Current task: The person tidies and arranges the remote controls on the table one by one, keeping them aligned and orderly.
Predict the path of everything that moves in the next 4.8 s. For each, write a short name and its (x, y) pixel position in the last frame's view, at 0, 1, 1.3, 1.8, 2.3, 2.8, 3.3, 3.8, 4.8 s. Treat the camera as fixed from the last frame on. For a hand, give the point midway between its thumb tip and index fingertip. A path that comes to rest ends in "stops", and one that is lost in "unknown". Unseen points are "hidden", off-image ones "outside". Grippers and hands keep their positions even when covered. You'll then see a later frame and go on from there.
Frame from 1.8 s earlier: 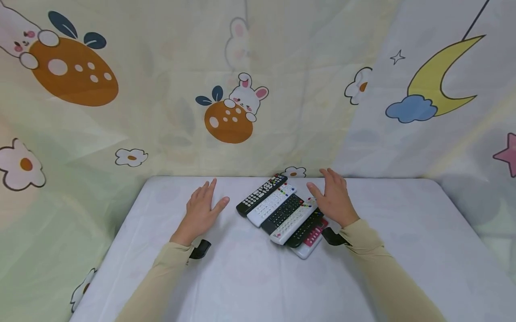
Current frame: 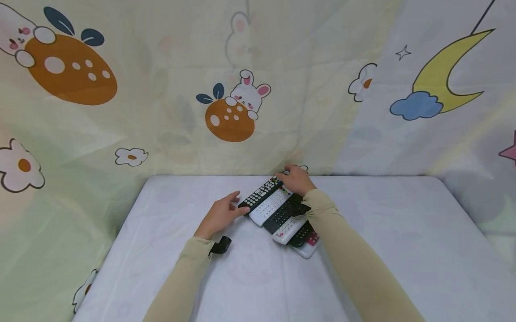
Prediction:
black remote with white buttons: (261, 194) (259, 194) (257, 192) (249, 193) (240, 198) (232, 201) (222, 205) (212, 209) (198, 213)
left hand: (246, 200) (247, 206) (244, 206) (236, 210) (230, 215) (223, 219) (214, 225) (207, 232) (194, 237)
right hand: (283, 170) (280, 173) (279, 170) (272, 171) (264, 172) (254, 173) (241, 176) (230, 180) (210, 187)

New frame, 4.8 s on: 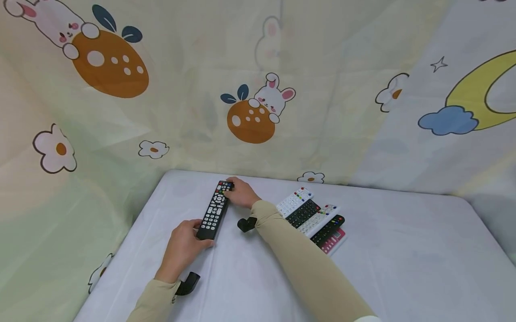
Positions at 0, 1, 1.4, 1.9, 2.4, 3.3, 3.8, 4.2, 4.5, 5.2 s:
left hand: (207, 233) (204, 235) (203, 233) (209, 220) (231, 212) (266, 212) (271, 217) stops
right hand: (226, 185) (224, 188) (234, 182) (251, 176) (275, 179) (296, 181) (299, 183) stops

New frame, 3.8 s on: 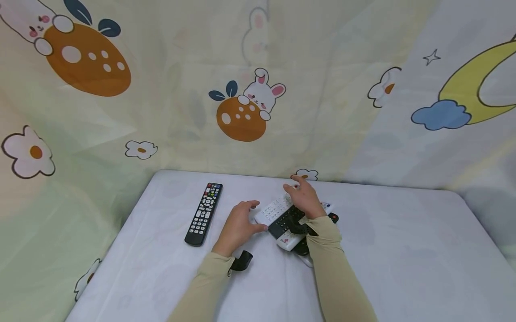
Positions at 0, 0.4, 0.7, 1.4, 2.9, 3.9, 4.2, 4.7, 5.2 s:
white remote with colored buttons: (276, 207) (276, 206) (276, 206) (274, 204) (258, 208) (242, 212) (235, 214) (229, 216) (223, 217)
left hand: (264, 217) (265, 220) (265, 221) (262, 219) (250, 225) (237, 232) (232, 235) (228, 237) (221, 238)

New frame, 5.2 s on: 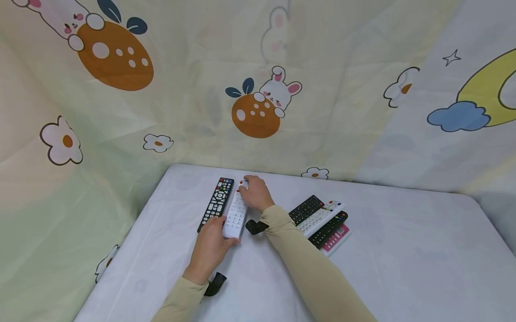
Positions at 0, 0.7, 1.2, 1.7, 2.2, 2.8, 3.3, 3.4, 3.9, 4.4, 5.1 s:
left hand: (233, 232) (232, 232) (233, 233) (233, 232) (239, 227) (256, 222) (270, 218) (273, 218) (286, 218) (291, 225) (296, 234)
right hand: (243, 182) (241, 185) (240, 186) (240, 186) (250, 181) (273, 182) (293, 184) (298, 184) (316, 185) (328, 188) (337, 193)

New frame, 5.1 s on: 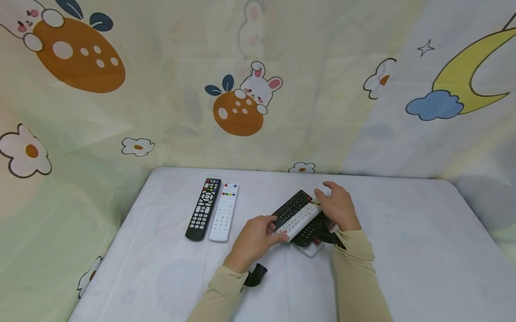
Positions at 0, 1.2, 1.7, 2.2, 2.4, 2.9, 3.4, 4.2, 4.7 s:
white remote with red logo: (299, 220) (299, 218) (295, 216) (291, 214) (290, 213) (281, 211) (271, 208) (255, 207) (252, 209)
left hand: (285, 231) (286, 238) (284, 237) (282, 236) (281, 238) (273, 236) (267, 232) (253, 231) (249, 236)
right hand: (323, 187) (323, 190) (318, 185) (316, 182) (314, 181) (302, 180) (287, 178) (266, 177) (260, 179)

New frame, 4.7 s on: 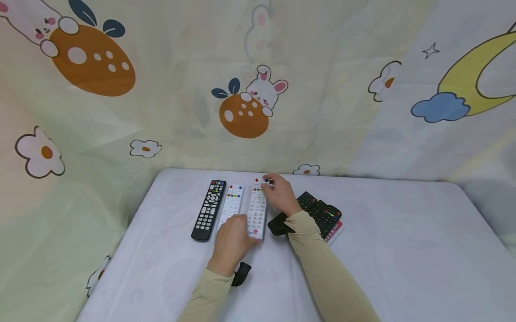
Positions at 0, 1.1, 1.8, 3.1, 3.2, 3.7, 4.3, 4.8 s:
black remote with dark buttons: (305, 201) (305, 201) (305, 201) (305, 201) (305, 201) (305, 201) (305, 201) (293, 211)
left hand: (254, 237) (252, 241) (251, 241) (261, 228) (263, 228) (273, 223) (281, 225) (282, 227)
right hand: (265, 180) (257, 186) (258, 189) (281, 187) (285, 187) (296, 185) (305, 188) (309, 189)

